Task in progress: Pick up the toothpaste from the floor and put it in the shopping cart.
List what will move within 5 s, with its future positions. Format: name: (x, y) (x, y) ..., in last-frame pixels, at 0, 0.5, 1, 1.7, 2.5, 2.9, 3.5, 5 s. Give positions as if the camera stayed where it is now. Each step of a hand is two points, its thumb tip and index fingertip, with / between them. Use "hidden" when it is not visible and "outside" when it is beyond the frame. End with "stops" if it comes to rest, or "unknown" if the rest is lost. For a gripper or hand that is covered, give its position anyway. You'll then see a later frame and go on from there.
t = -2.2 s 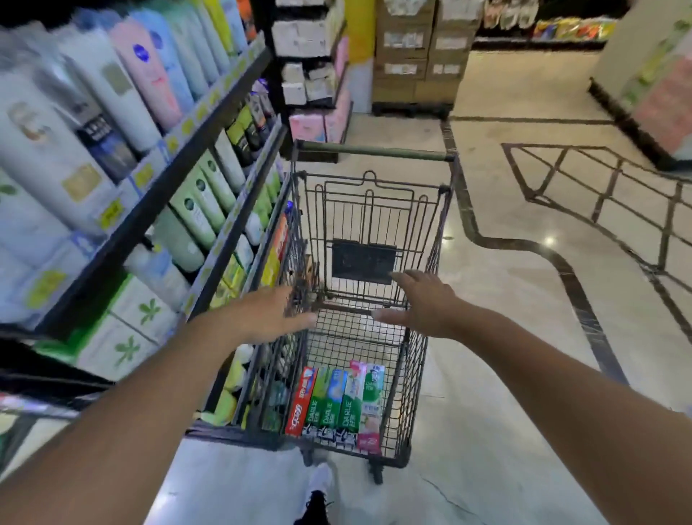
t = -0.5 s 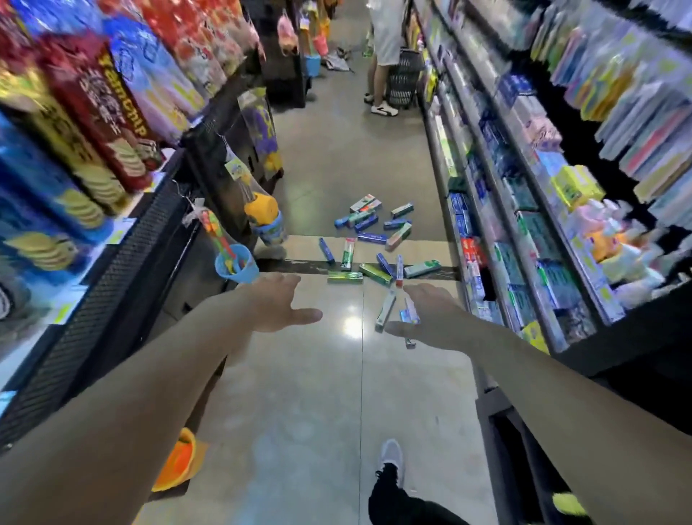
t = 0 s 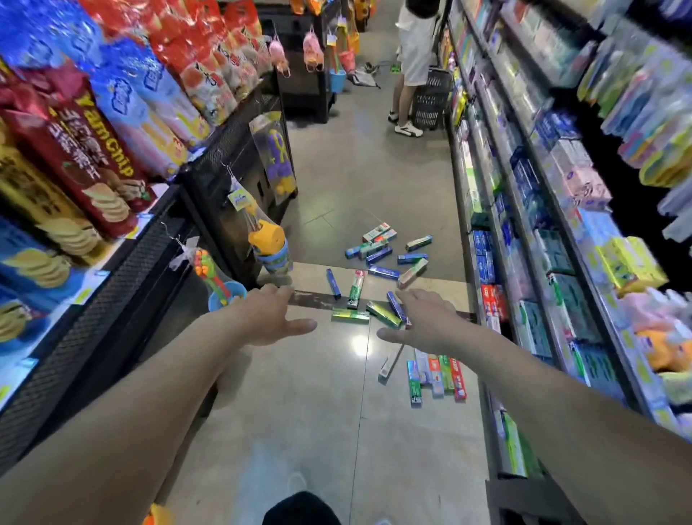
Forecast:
lime green toothpaste box: (350, 316) (350, 316) (350, 316) (350, 316) (342, 315) (347, 316) (363, 292) (407, 157)
slim dark blue toothpaste box: (333, 284) (333, 284) (333, 284) (333, 284) (333, 284) (333, 284) (333, 284) (368, 124)
left hand: (317, 323)/(291, 287) (285, 241)/(273, 229) (306, 195)/(295, 191) (337, 214)/(335, 208) (334, 281)/(341, 270) (332, 286)/(342, 274) (327, 285)/(337, 284) (373, 125)/(372, 128)
right hand: (375, 331)/(397, 292) (325, 250)/(346, 225) (334, 211)/(354, 196) (354, 228)/(367, 223) (348, 324)/(347, 317) (351, 318)/(353, 313) (357, 292)/(361, 293) (397, 147)/(400, 152)

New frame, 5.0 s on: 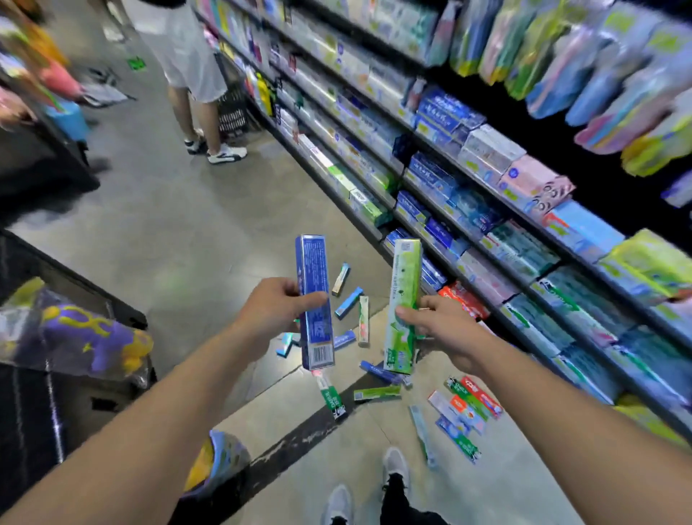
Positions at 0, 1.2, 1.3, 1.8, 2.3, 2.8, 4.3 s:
lime green toothpaste box: (403, 305) hidden hidden hidden hidden hidden outside
slim dark blue toothpaste box: (315, 301) outside hidden hidden hidden hidden outside

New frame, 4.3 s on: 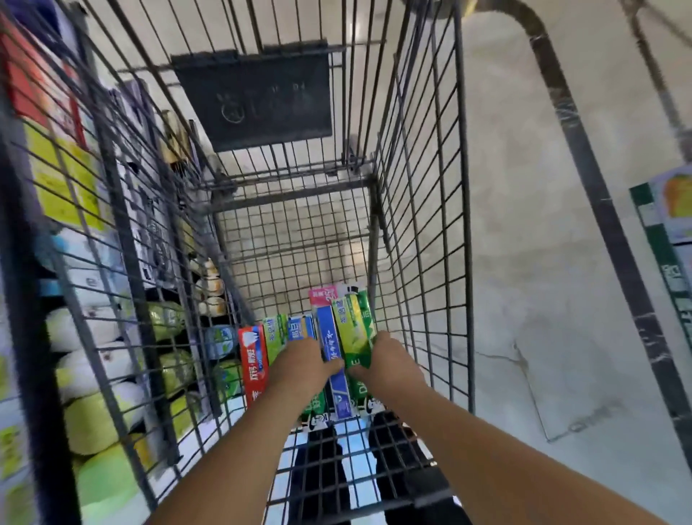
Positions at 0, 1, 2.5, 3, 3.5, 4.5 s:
lime green toothpaste box: (354, 328) outside hidden hidden hidden hidden
slim dark blue toothpaste box: (333, 359) outside hidden hidden hidden hidden

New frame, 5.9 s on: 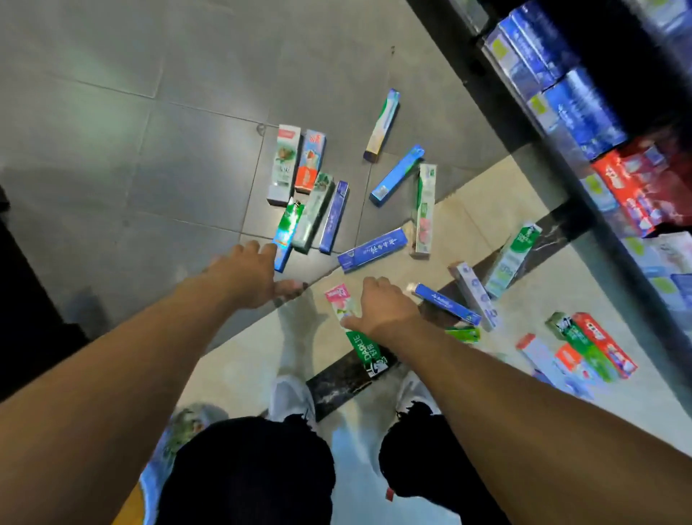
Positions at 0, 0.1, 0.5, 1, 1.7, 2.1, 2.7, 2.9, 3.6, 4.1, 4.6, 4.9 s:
pink and green Darlie toothpaste box: (356, 331) (356, 331) (347, 321) (365, 291) (373, 263) (496, 168) hidden hidden hidden hidden hidden hidden
light blue and green Darlie toothpaste box: (287, 234) (287, 234) (287, 234) (288, 230) (278, 201) (301, 81) hidden hidden hidden hidden hidden hidden
left hand: (299, 283)/(269, 247) (300, 279)/(278, 245) (298, 267)/(283, 237) (298, 259)/(282, 228) (288, 220)/(285, 212) (316, 125)/(320, 89) unknown
right hand: (338, 320)/(366, 288) (333, 326)/(358, 296) (330, 330)/(358, 298) (354, 287)/(363, 274) (360, 259)/(371, 243) (468, 152)/(472, 129) unknown

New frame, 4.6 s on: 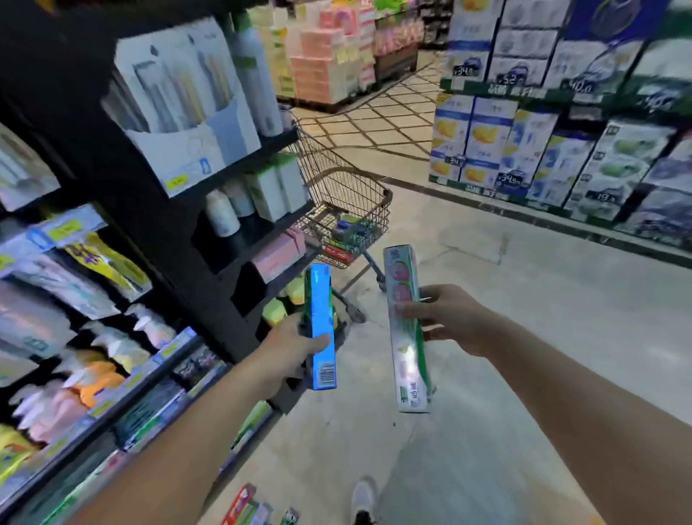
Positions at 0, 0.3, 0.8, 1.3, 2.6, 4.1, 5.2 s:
pink and green Darlie toothpaste box: (407, 329) (413, 259) (441, 194) (443, 156) (354, 214) (349, 228) (349, 228)
light blue and green Darlie toothpaste box: (321, 326) (348, 252) (390, 188) (398, 159) (338, 232) (344, 237) (344, 237)
left hand: (328, 336)/(325, 328) (351, 260)/(350, 253) (394, 193)/(391, 190) (401, 163)/(398, 163) (343, 229)/(329, 241) (324, 153)/(305, 166) (362, 143)/(326, 170)
right hand: (393, 314)/(398, 307) (401, 239)/(409, 243) (435, 178)/(439, 184) (434, 143)/(438, 149) (346, 212)/(349, 212) (333, 146)/(327, 152) (355, 152)/(330, 144)

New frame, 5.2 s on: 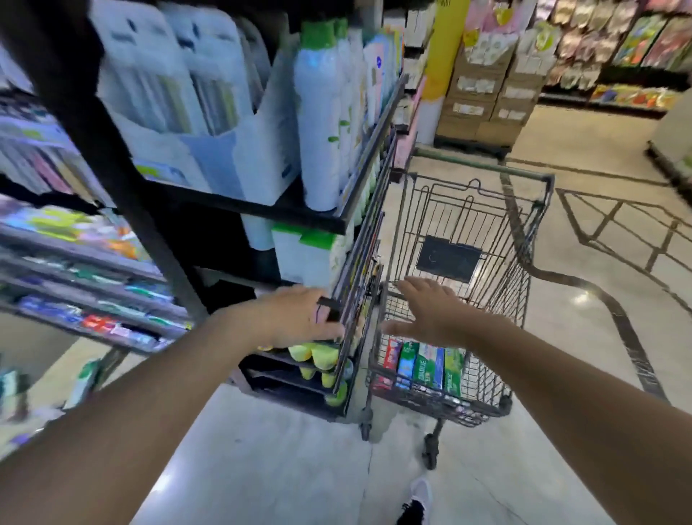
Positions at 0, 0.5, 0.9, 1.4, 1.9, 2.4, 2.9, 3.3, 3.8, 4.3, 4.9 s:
right hand: (379, 326)/(394, 277) (93, 414)/(125, 353) unknown

